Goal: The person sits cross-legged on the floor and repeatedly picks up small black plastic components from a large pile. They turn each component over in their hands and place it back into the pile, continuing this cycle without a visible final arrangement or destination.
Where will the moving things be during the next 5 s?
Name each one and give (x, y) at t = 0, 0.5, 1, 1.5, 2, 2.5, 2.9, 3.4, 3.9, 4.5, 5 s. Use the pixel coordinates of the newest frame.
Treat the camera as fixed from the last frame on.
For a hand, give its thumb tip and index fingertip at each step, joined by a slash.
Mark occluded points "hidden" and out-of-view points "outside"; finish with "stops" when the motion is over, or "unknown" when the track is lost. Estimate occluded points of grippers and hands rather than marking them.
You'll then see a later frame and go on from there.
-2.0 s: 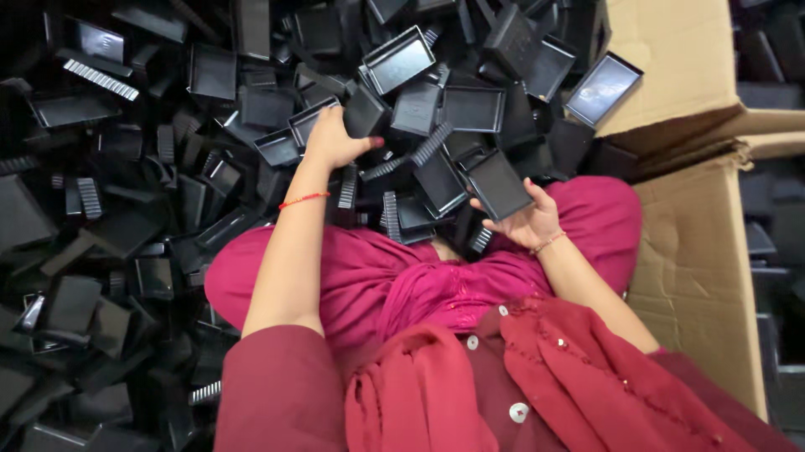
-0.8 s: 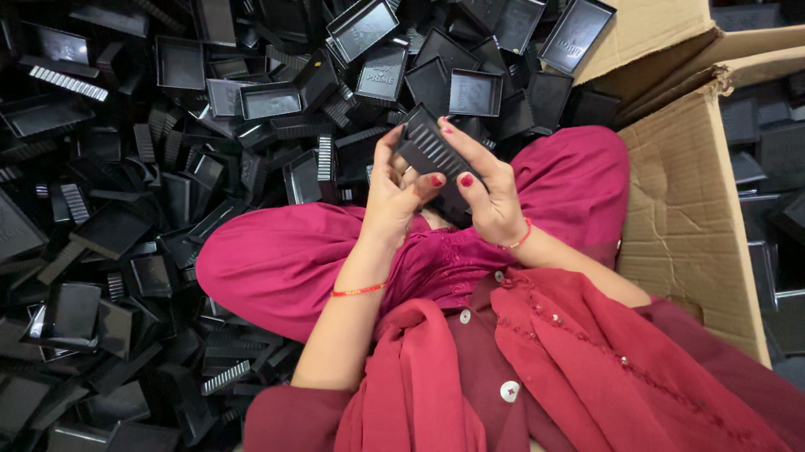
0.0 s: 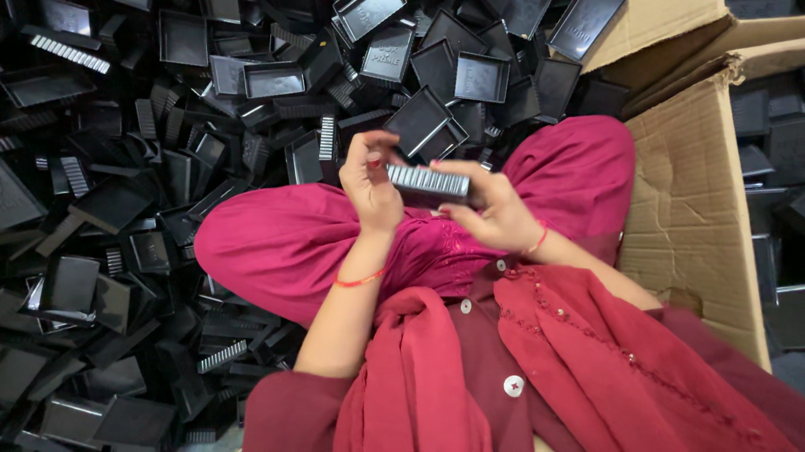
black ribbed plastic case half: (424, 124) (424, 124) (424, 124) (431, 108) (487, 108) (434, 153) (440, 165) (449, 167) (444, 180) (641, 146) hidden
black plastic case half: (321, 59) (321, 59) (321, 59) (321, 59) (333, 46) (421, 165) (428, 172) (437, 173) (433, 186) (632, 152) hidden
left hand: (378, 159)/(392, 139) (277, 97)/(287, 96) (243, 104)/(249, 108) (274, 93)/(272, 96) (340, 64)/(337, 57) (403, 135)/(416, 124) (440, 167)/(416, 132) (446, 170)/(427, 123) (425, 168)/(410, 133) (405, 160)/(410, 153) (257, 126)/(262, 133)
right hand: (449, 206)/(438, 162) (751, 163)/(784, 143) unknown

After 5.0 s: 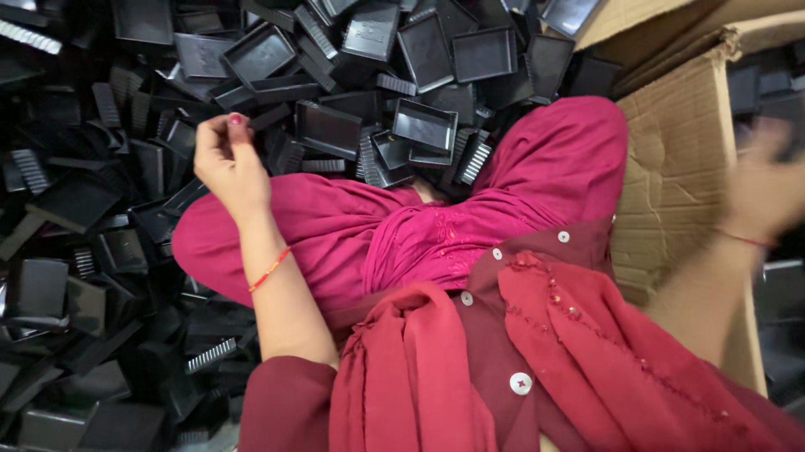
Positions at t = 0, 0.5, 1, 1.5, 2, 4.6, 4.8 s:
black ribbed plastic case half: (424, 126) (418, 138) (447, 99) (432, 87) (408, 76) (412, 83) (414, 84)
left hand: (235, 115)/(240, 122) (181, 121)/(184, 128) (141, 112)/(108, 106) outside outside outside outside

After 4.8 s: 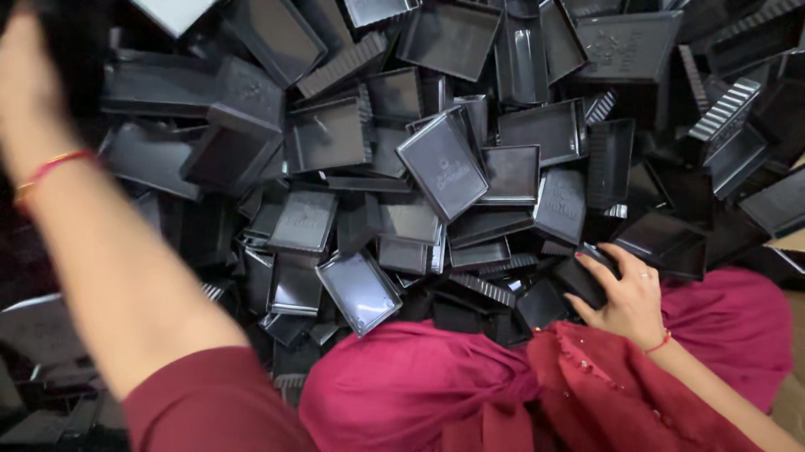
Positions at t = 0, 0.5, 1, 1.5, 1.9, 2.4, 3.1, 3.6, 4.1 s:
black ribbed plastic case half: (587, 276) (633, 271) (669, 270) (667, 314) (655, 313) (678, 324) (657, 327) (714, 360) (694, 412)
black plastic case half: hidden hidden hidden hidden hidden hidden hidden (601, 325) (676, 447)
left hand: (49, 5)/outside outside (613, 250)/(585, 178) (522, 331)/(515, 290) (489, 309)/(478, 274) (596, 295)/(637, 245) (588, 345)/(637, 302) (596, 326)/(601, 313) outside/(670, 377)
right hand: (571, 295)/(581, 254) (612, 282)/(643, 243) (674, 273)/(687, 235) (678, 316)/(673, 283) (664, 318)/(659, 285) (692, 327)/(683, 297) (683, 328)/(661, 307) (729, 372)/(717, 332) (680, 431)/(711, 392)

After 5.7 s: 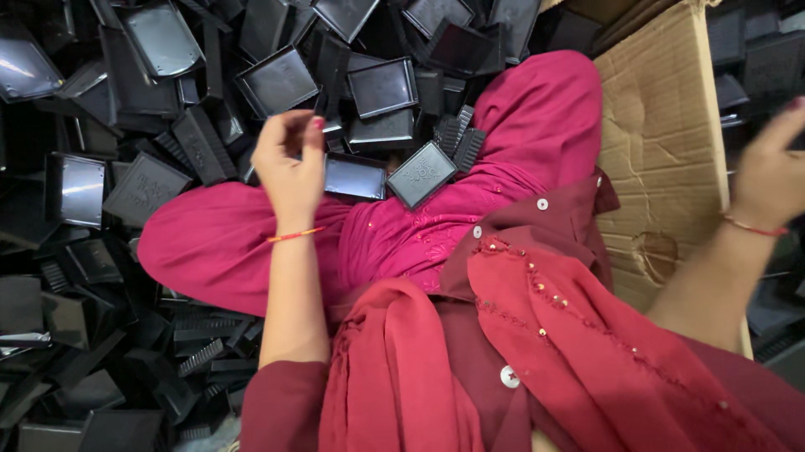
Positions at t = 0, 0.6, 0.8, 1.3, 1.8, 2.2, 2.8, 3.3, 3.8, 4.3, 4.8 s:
black ribbed plastic case half: (421, 175) (414, 175) (445, 126) (420, 121) (406, 142) (401, 158) (420, 159) (753, 76) hidden hidden hidden
black plastic case half: (355, 177) (358, 177) (374, 171) (389, 133) (382, 155) (383, 166) (413, 176) (747, 85) hidden hidden hidden
black plastic case half: (382, 88) (382, 88) (382, 88) (382, 88) (382, 88) (382, 88) (382, 88) (382, 88) (375, 76) (396, 95) (404, 75)
black ribbed plastic case half: hidden hidden hidden hidden hidden hidden hidden hidden hidden (314, 124) (329, 103)
left hand: (315, 120)/(310, 118) (364, 189)/(357, 165) (365, 172)/(370, 157) (411, 132)/(375, 104) (397, 144)/(371, 105) (408, 155)/(366, 111) (366, 147)/(376, 143) (230, 119)/(227, 124) (285, 122)/(266, 138) (300, 139)/(276, 136) (309, 126)/(303, 102)
right hand: (757, 117)/(787, 82) (441, 193)/(403, 157) (444, 151)/(434, 105) (428, 141)/(421, 100) (418, 167)/(409, 115) (421, 189)/(403, 133) (460, 179)/(453, 142) (721, 82)/(727, 70) (390, 105)/(376, 47) (407, 111)/(404, 73) (411, 119)/(404, 69)

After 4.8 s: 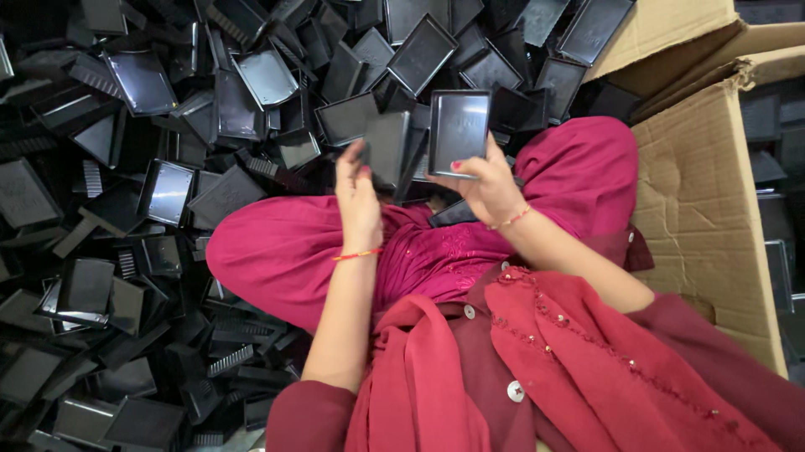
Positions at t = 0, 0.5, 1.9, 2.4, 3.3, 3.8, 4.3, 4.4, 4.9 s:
black plastic case half: (459, 132) (433, 171) (436, 192) (428, 215) hidden hidden hidden hidden hidden
black ribbed plastic case half: (386, 148) (392, 174) (451, 184) (435, 204) hidden hidden hidden hidden hidden
black ribbed plastic case half: hidden hidden hidden (435, 172) (435, 172) (434, 176) (442, 158) (448, 164) (440, 175)
black plastic case half: hidden hidden hidden hidden (398, 190) (401, 174) (419, 167) (421, 169) (445, 215)
left hand: (365, 166)/(363, 145) (378, 177)/(380, 151) (441, 208)/(405, 147) (409, 211)/(397, 183) (371, 179)/(359, 174) (395, 194)/(389, 165) (429, 179)/(401, 144) (438, 192)/(399, 148) (422, 201)/(427, 170)
right hand: (459, 169)/(458, 126) (437, 198)/(427, 176) (458, 205)/(453, 157) (447, 237)/(434, 192) unknown

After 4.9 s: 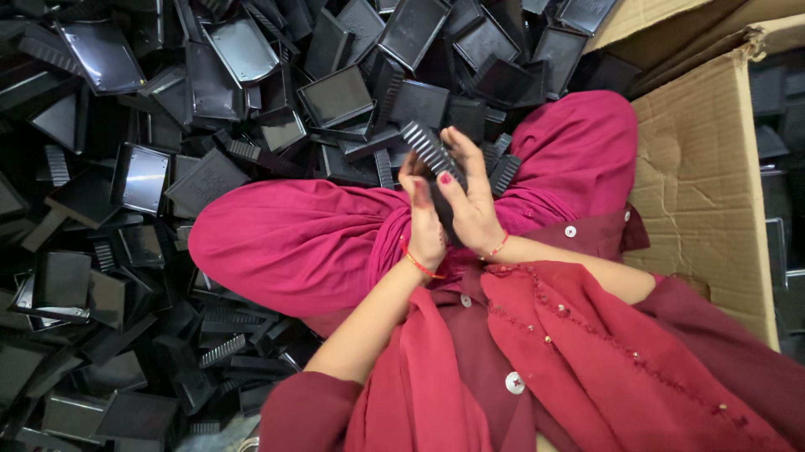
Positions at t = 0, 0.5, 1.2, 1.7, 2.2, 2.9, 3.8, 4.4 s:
black ribbed plastic case half: (433, 153) (454, 139) (418, 181) (638, 126) hidden hidden hidden hidden
black plastic case half: (438, 195) (432, 189) (414, 194) (632, 130) hidden hidden hidden hidden
black plastic case half: (452, 197) (452, 197) (452, 197) (452, 197) (452, 197) (451, 204) (475, 146) (489, 123)
black plastic case half: (413, 30) (413, 30) (413, 30) (413, 30) (413, 30) (413, 30) (410, 37) outside
left hand: (413, 180)/(418, 148) (422, 186)/(393, 139) (393, 175)/(384, 153) (356, 146)/(371, 130) (299, 142)/(302, 140) (371, 131)/(357, 116) (357, 53)/(331, 7) (392, 113)/(366, 63)
right hand: (443, 176)/(452, 132) (465, 161)/(459, 129) (441, 216)/(429, 171) (637, 159)/(650, 124) (696, 137)/(718, 111) (469, 209)/(470, 197) (514, 149)/(477, 133) (501, 143)/(490, 105)

